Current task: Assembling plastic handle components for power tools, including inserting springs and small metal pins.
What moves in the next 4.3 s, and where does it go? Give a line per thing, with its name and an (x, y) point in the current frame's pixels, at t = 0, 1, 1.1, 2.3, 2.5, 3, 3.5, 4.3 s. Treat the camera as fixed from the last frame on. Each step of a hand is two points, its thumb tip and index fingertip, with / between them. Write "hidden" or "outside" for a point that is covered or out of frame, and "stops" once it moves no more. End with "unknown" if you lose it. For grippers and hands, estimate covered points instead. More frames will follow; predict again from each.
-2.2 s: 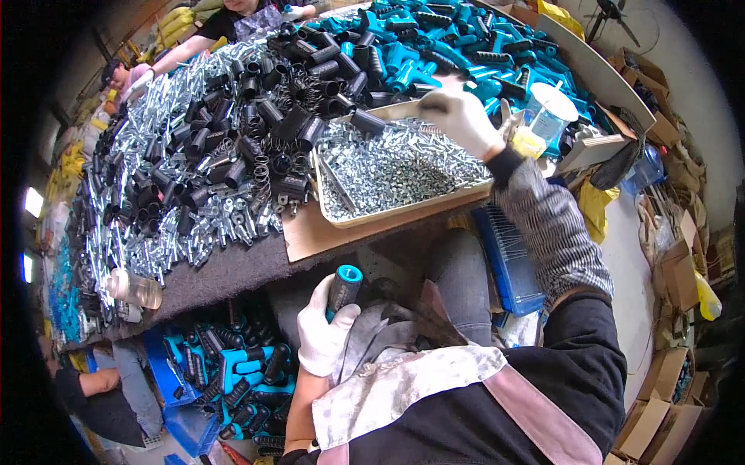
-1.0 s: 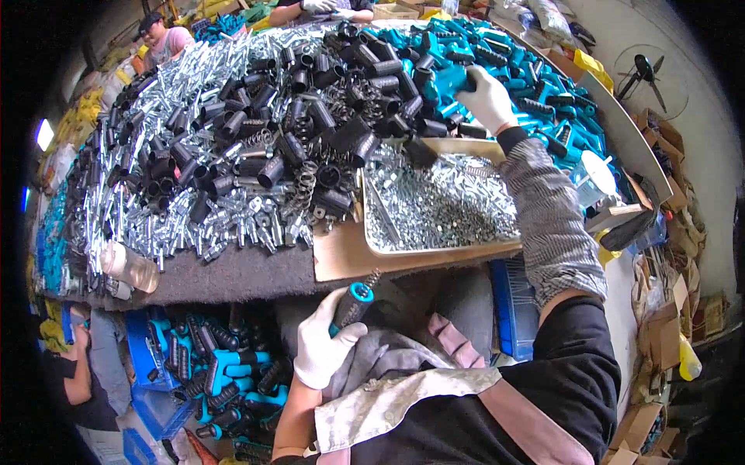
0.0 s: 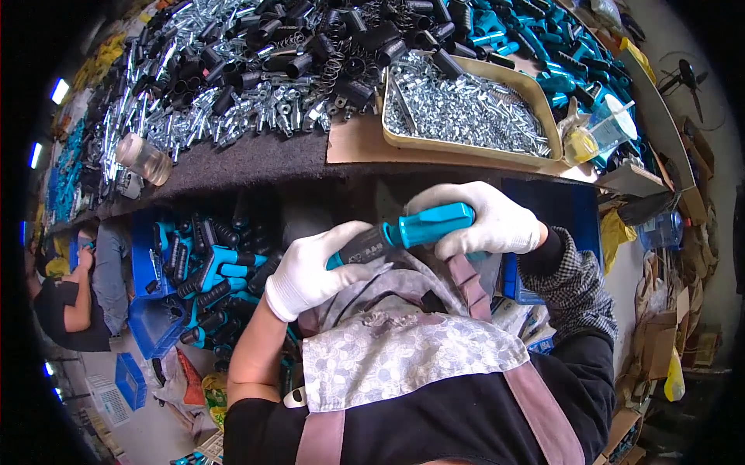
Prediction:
black and teal tool barrel: (363, 246) (335, 238) (342, 254) (359, 275) (356, 270) (370, 230) (371, 235) (389, 250)
teal pistol-grip handle housing: (440, 221) (385, 201) (391, 220) (389, 256) (400, 267) (415, 280) (453, 241) (460, 246)
short steel nozzle tip: hidden hidden hidden hidden hidden hidden (306, 202) (326, 236)
left hand: (375, 276)/(365, 226) (345, 260)/(339, 247) (347, 269)/(347, 256) (352, 277)/(347, 268) (338, 276)/(338, 260) (239, 143)/(231, 137) (316, 204)/(313, 193) (326, 249)/(329, 232)
right hand: (441, 266)/(410, 209) (465, 198)/(420, 183) (451, 207)/(414, 192) (389, 225)/(385, 219) (375, 232)/(376, 224) (363, 246)/(351, 224) (366, 250)/(361, 211) (373, 261)/(370, 241)

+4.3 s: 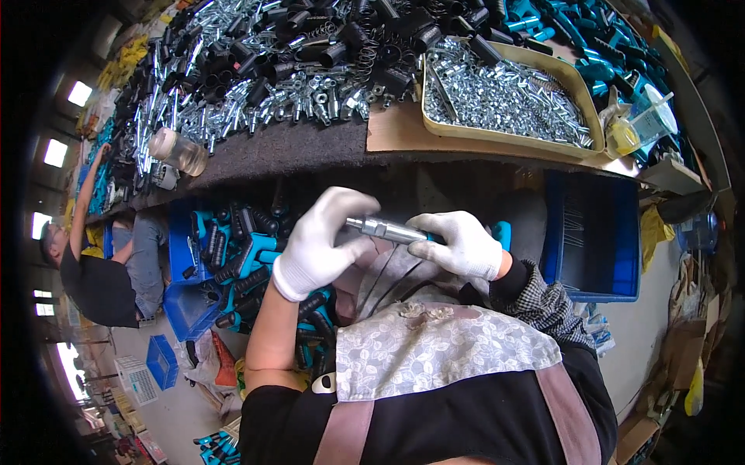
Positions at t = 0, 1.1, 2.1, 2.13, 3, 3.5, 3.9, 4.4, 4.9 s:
black and teal tool barrel: (428, 239) (426, 246) (437, 237) (436, 236) (425, 223) hidden hidden hidden hidden
teal pistol-grip handle housing: (501, 237) (509, 238) (499, 226) (501, 224) (405, 241) (422, 236) (443, 222) (399, 224) (333, 228)
left hand: (365, 238)/(368, 221) (367, 252)/(366, 236) (388, 246)/(383, 222) (392, 245)/(381, 217) (412, 255)/(408, 222) (425, 248)/(421, 225) (443, 236)/(436, 216) (439, 232)/(434, 228) (438, 233)/(437, 227)
right hand: (412, 250)/(409, 230) (413, 258)/(413, 233) (420, 252)/(415, 229) (419, 250)/(416, 225) (443, 205)/(439, 195) (459, 261)/(455, 253) (502, 266)/(499, 257) (425, 212)/(422, 206) (432, 204)/(429, 199)

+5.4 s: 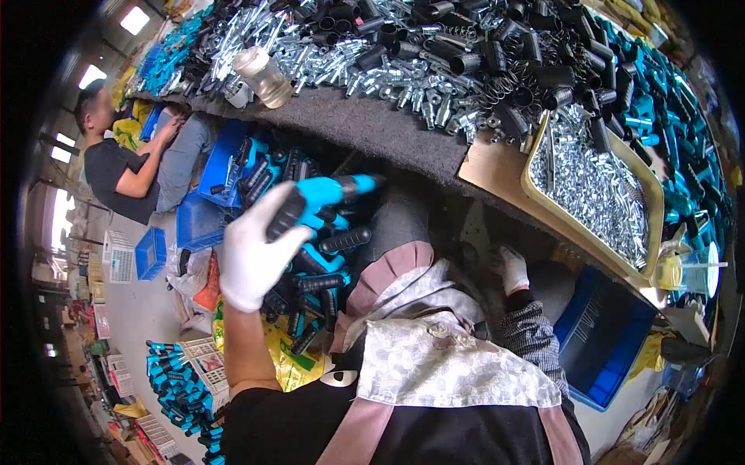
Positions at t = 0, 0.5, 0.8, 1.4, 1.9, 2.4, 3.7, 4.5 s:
black and teal tool barrel: (352, 186) (290, 163) hidden hidden hidden hidden hidden hidden
teal pistol-grip handle housing: (302, 201) (245, 168) (299, 147) hidden hidden hidden hidden hidden
short steel nozzle tip: (381, 181) (316, 164) hidden hidden hidden hidden hidden hidden
slotted steel tube: hidden hidden hidden hidden hidden hidden (423, 128) (414, 144)
left hand: (305, 232)/(290, 188) (245, 189)/(236, 152) (304, 158)/(293, 134) (325, 182)/(316, 157) (335, 171)/(325, 162) (455, 52)/(455, 47) (382, 18)/(388, 19) (369, 105)/(374, 85)
right hand: (504, 247)/(497, 241) (502, 249)/(498, 245) (498, 249)/(494, 246) (494, 250)/(490, 248) (489, 248)/(485, 245) (424, 209)/(411, 204) (413, 143)/(413, 145) (403, 162)/(407, 154)

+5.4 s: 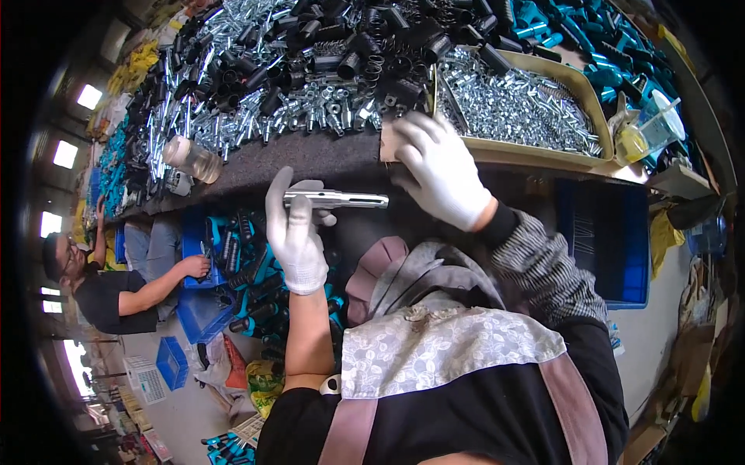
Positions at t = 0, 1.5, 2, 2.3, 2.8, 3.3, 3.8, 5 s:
slotted steel tube: (349, 200) (454, 249) (445, 246) (438, 245) (427, 218) (395, 223) (417, 222) hidden
thick steel rod: (300, 196) (441, 254) (426, 256) (419, 254) (409, 240) (379, 244) (392, 236) hidden
coil spring: hidden (474, 234) (461, 233) (455, 232) (439, 194) (410, 196) (442, 204) hidden
thin steel firing pin: hidden hidden hidden hidden (463, 237) (424, 245) (420, 254) (622, 280)
left hand: (303, 190)/(296, 169) (441, 261)/(443, 239) (434, 258)/(435, 238) (431, 256)/(430, 237) (429, 240)/(414, 214) (396, 243)/(388, 222) (413, 242)/(412, 215) (566, 207)/(578, 201)
right hand: (406, 177)/(409, 155) (570, 249)/(568, 245) (568, 251)/(568, 253) (588, 239)/(592, 239) (464, 243)/(460, 230) (433, 255)/(425, 240) (431, 270)/(422, 260) (613, 288)/(621, 283)

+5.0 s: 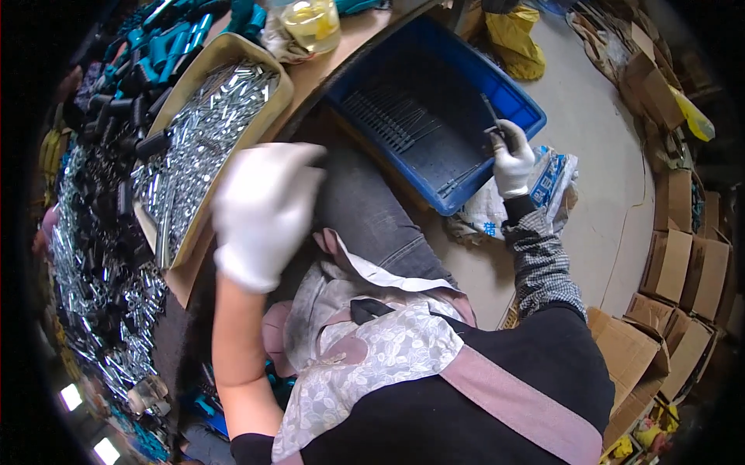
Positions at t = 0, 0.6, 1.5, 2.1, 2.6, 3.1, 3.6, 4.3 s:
thin steel firing pin: (495, 120) (477, 130) (279, 266) (250, 328) (246, 321) (262, 342) (271, 343) (279, 337)
left hand: (310, 175)/(312, 155) (428, 158)/(426, 161) (271, 302)/(268, 292) (263, 338)/(254, 337) (262, 324)/(254, 328) (259, 358)/(254, 299) (255, 353)/(263, 344) (265, 343)/(268, 342)
right hand: (494, 136)/(497, 123) (480, 143)/(485, 130) (300, 272)/(285, 269) (275, 338)/(253, 322) (274, 324)/(246, 316) (275, 347)/(265, 331) (286, 345)/(275, 327) (293, 336)/(285, 328)

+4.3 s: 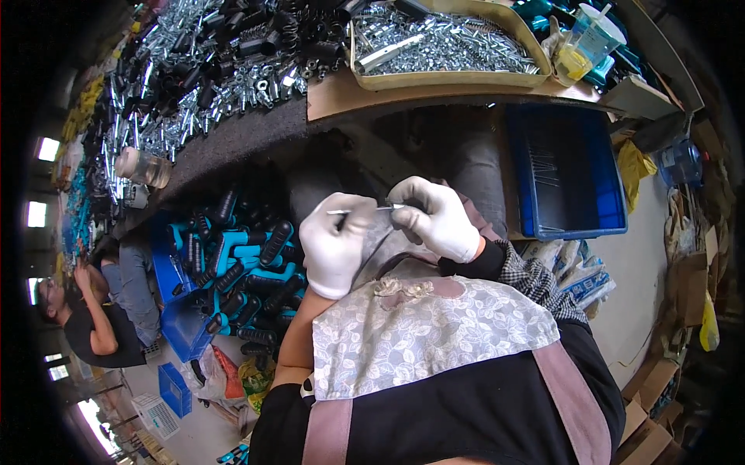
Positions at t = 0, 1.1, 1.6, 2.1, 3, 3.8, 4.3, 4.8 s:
slotted steel tube: (380, 57) (380, 57) (393, 60) (420, 125) (383, 168) (357, 190) (376, 198) (376, 193)
thick steel rod: (411, 41) (411, 41) (414, 46) hidden hidden (321, 202) (339, 207) (340, 204)
coil spring: hidden hidden hidden hidden hidden (382, 171) (400, 183) (400, 175)
thin steel firing pin: (380, 209) (381, 154) (449, 103) (440, 104) (424, 107) (431, 151) (415, 174) (412, 164)
left hand: (367, 201)/(364, 205) (370, 138)/(372, 153) (395, 70)/(393, 54) (403, 139)/(404, 119) (373, 190)/(370, 169) (350, 205)/(345, 183) (367, 214)/(364, 187) (369, 211)/(367, 185)
right hand: (392, 218)/(390, 207) (403, 162)/(398, 158) (473, 108)/(463, 107) (489, 69)/(483, 69) (438, 106)/(437, 117) (452, 144)/(449, 142) (412, 184)/(408, 172) (405, 180)/(407, 155)

